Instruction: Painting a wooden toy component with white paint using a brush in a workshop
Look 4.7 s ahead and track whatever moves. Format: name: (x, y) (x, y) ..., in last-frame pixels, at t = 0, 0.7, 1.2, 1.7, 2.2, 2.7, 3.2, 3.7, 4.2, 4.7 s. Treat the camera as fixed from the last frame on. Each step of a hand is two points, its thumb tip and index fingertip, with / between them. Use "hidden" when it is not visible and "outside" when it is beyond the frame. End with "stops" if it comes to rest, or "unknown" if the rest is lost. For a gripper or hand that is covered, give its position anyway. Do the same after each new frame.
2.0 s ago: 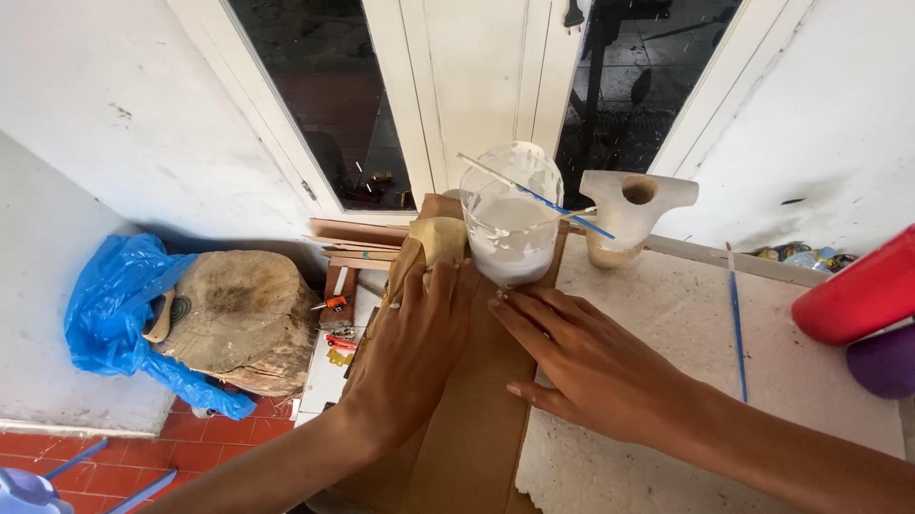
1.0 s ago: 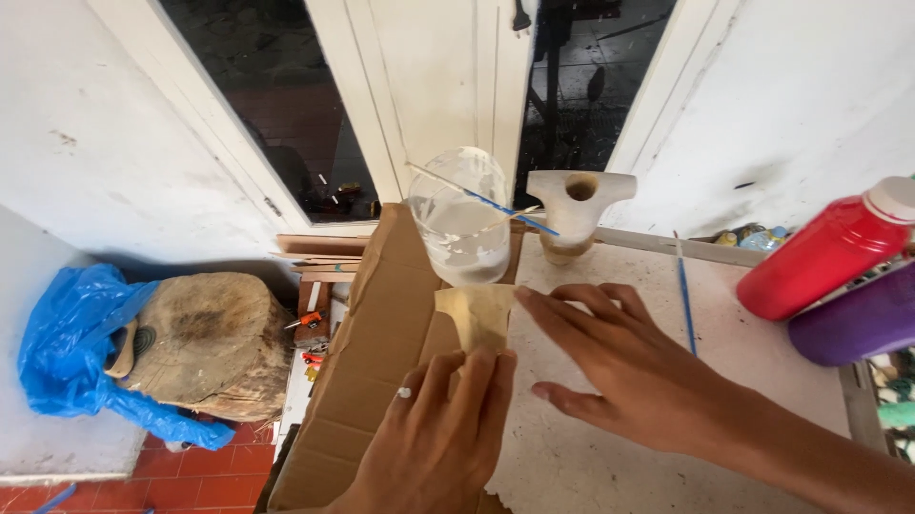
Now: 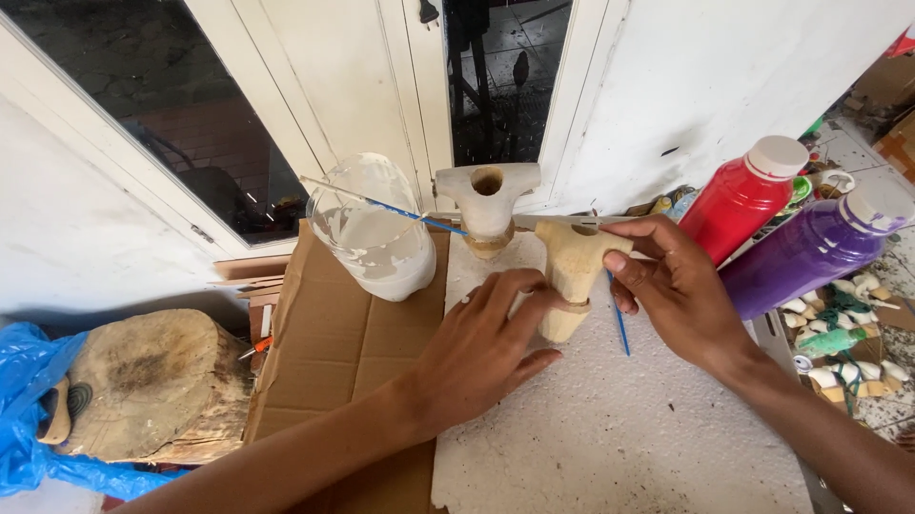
unpainted T-shaped wooden toy part: (575, 271) (575, 263) (580, 264) (579, 256) (580, 256) (575, 264) (578, 264) (580, 254) stops
thin blue paintbrush: (615, 300) (615, 300) (615, 300) (615, 287) (627, 297) (637, 249) (654, 220) (680, 155) (455, 93) (336, 163)
left hand: (555, 352)/(557, 298) (572, 320)/(554, 284) (570, 323)/(553, 282) (572, 308)/(560, 268) (574, 306)/(562, 269) (569, 310)/(549, 283) (569, 310)/(556, 273) (571, 306)/(556, 268) (576, 293)/(561, 258) (570, 293)/(558, 255)
right hand: (610, 259)/(605, 237) (615, 256)/(601, 228) (606, 299)/(626, 263) (615, 310)/(629, 300) (626, 327)/(621, 288) (641, 283)/(650, 284) (680, 271)/(708, 253) (715, 170)/(720, 152) (511, 87)/(503, 72) (381, 141)/(377, 138)

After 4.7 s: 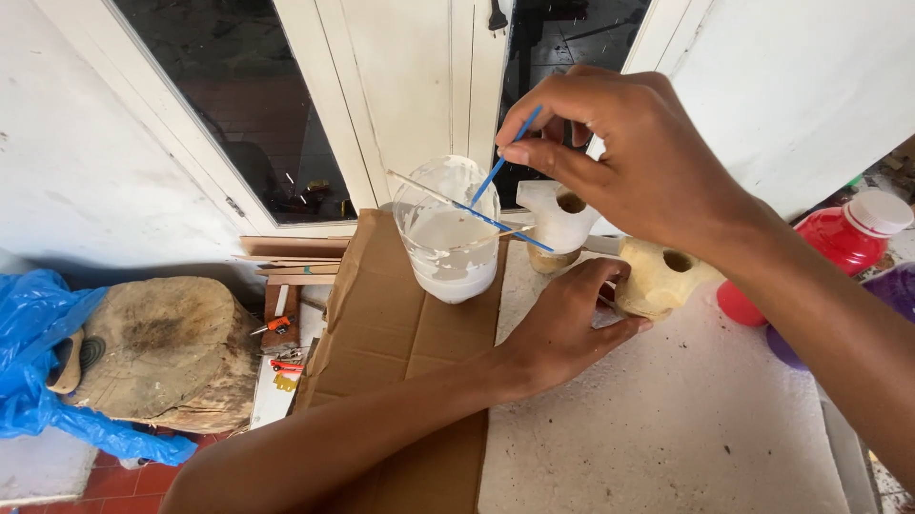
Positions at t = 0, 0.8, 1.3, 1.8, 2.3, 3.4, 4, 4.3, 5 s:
unpainted T-shaped wooden toy part: (659, 278) (653, 283) (657, 276) (654, 286) (650, 285) (646, 290) (645, 290) (642, 294) (640, 278)
thin blue paintbrush: (496, 170) (482, 183) (569, 128) (505, 180) (486, 215) (523, 157) (524, 175) (531, 187) (597, 154)
right hand: (507, 150)/(505, 147) (486, 169)/(484, 163) (594, 86)/(607, 96) (517, 155)/(512, 159) (481, 205)/(481, 201) (531, 159)/(532, 143) (543, 162)/(546, 177) (556, 186)/(548, 197) (633, 141)/(627, 136)

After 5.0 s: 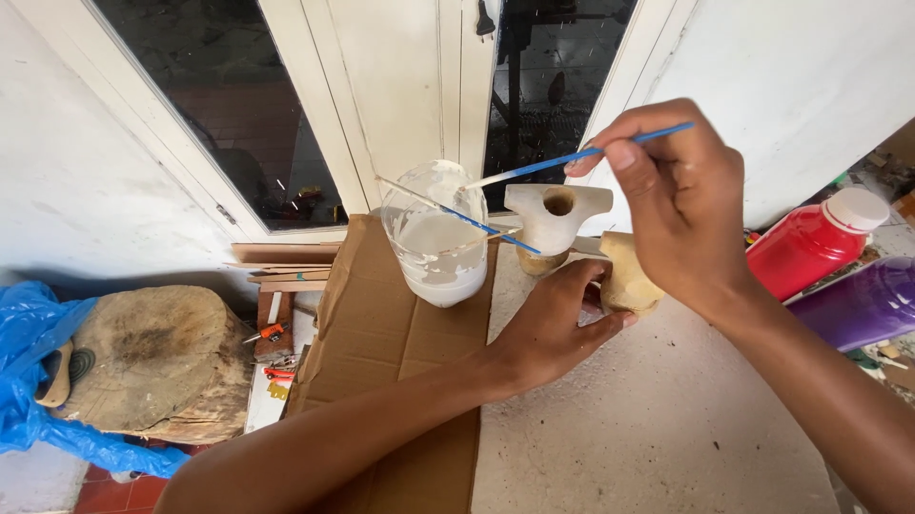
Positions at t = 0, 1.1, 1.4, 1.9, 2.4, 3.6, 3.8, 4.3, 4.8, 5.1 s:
thin blue paintbrush: (579, 156) (607, 175) (613, 175) (801, 258) (775, 241) (745, 281) (750, 273) (798, 273) (788, 285) (786, 285)
left hand: (631, 316)/(620, 282) (634, 316)/(623, 282) (633, 315)/(619, 282) (633, 315)/(616, 285) (635, 318)/(616, 291) (625, 325)/(607, 293) stops
right hand: (613, 142)/(608, 138) (647, 164)/(620, 166) (646, 161)/(623, 164) (800, 257)/(825, 253) (787, 254)/(794, 248) (745, 273)/(748, 270) (742, 271)/(749, 265) (781, 267)/(778, 261) (767, 279)/(763, 275) (761, 277)/(757, 273)

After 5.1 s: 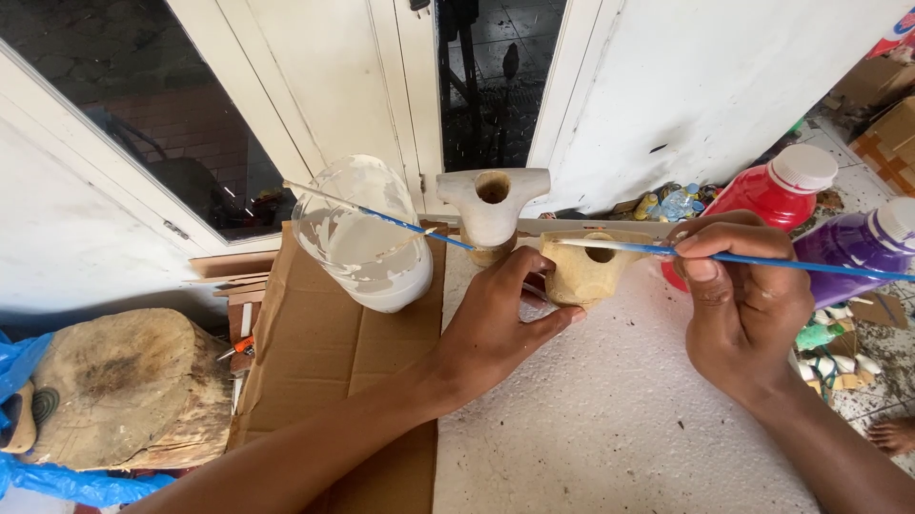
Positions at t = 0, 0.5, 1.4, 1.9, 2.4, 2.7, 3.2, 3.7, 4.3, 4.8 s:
unpainted T-shaped wooden toy part: (588, 268) (587, 268) (591, 281) (583, 327) (577, 331) (582, 331) (576, 334) (574, 327) (584, 319) (581, 311)
thin blue paintbrush: (726, 257) (735, 252) (585, 201) (417, 181) (426, 199) (425, 205) (418, 212) stops
left hand: (578, 316)/(555, 282) (578, 314)/(553, 282) (600, 337)/(580, 305) (595, 322)/(581, 316) (589, 322)/(579, 324) (571, 324)/(556, 328) (593, 345)/(557, 343) (595, 350)/(566, 274) (596, 336)/(553, 332) (567, 351)/(535, 328)
right hand: (702, 249)/(698, 246) (711, 245)/(704, 239) (590, 211)/(539, 188) (448, 214)/(398, 200) (454, 248)/(406, 220) (461, 258)/(414, 227) (461, 267)/(422, 228) (524, 246)/(488, 174) (546, 260)/(534, 209) (479, 270)/(484, 209)

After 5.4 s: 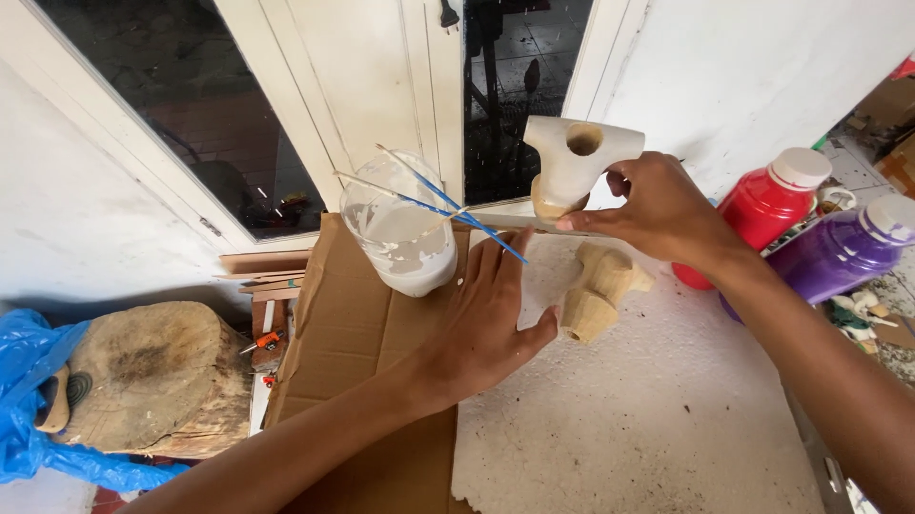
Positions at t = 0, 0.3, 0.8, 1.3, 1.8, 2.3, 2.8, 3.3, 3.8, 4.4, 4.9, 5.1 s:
white-painted T-shaped wooden toy part: (575, 163) (599, 175) (642, 217) (567, 301) (457, 323) (437, 334) (388, 315) (373, 302) (368, 294) stops
left hand: (551, 314)/(529, 234) (569, 302)/(534, 199) (611, 341)/(572, 228) (539, 439)/(492, 303) (436, 430)/(405, 329) (430, 422)/(416, 348) (389, 361)/(369, 332) (379, 351)/(357, 329) (372, 344)/(360, 318) outside/(424, 513) (604, 303)/(585, 248) (589, 297)/(571, 242)
right hand: (573, 220)/(613, 204) (579, 243)/(634, 230) (611, 285)/(651, 271) (547, 354)/(552, 292) (461, 376)/(474, 336) (433, 385)/(429, 335) (411, 359)/(409, 321) (416, 345)/(405, 304) (427, 350)/(412, 304) (608, 327)/(596, 283) (587, 364)/(617, 232) (588, 342)/(602, 246)

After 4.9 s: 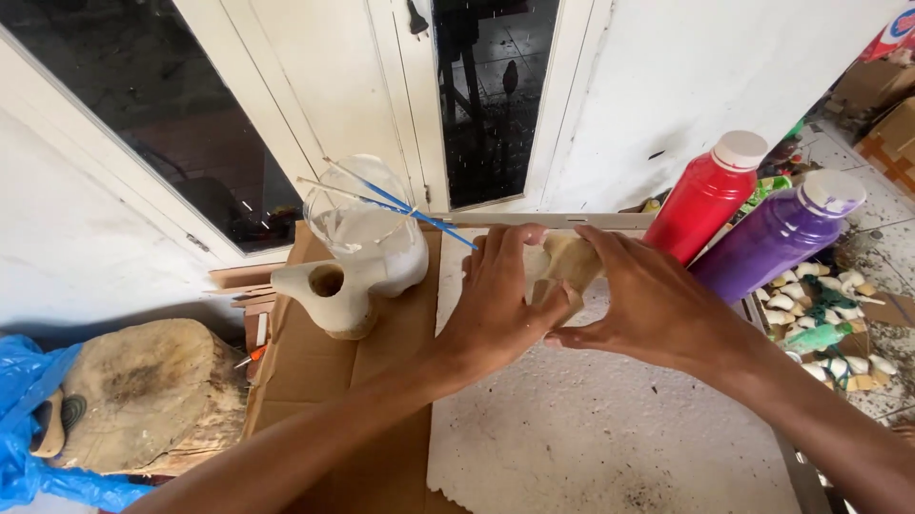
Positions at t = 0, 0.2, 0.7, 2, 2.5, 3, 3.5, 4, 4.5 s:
unpainted T-shaped wooden toy part: (568, 268) (564, 262) (531, 228) (515, 218) (486, 221) (509, 238) (516, 217) (510, 213) (508, 214)
thin blue paintbrush: (400, 204) (400, 204) (400, 204) (400, 204) (396, 206) (412, 201) (527, 126) (644, 153) (608, 196)
left hand: (563, 291)/(545, 239) (550, 287)/(534, 235) (541, 267)/(531, 260) (534, 263)/(517, 255) (518, 266)/(516, 262) (522, 270)/(521, 251) (529, 262)/(510, 261) (519, 254)/(500, 256) (511, 255)/(501, 249)
right hand: (553, 352)/(576, 223) (552, 331)/(561, 237) (545, 306)/(537, 191) (555, 280)/(579, 254) (451, 250)/(454, 232) (465, 218)/(441, 217) (604, 116)/(628, 117) (719, 142)/(701, 123) (610, 183)/(634, 193)

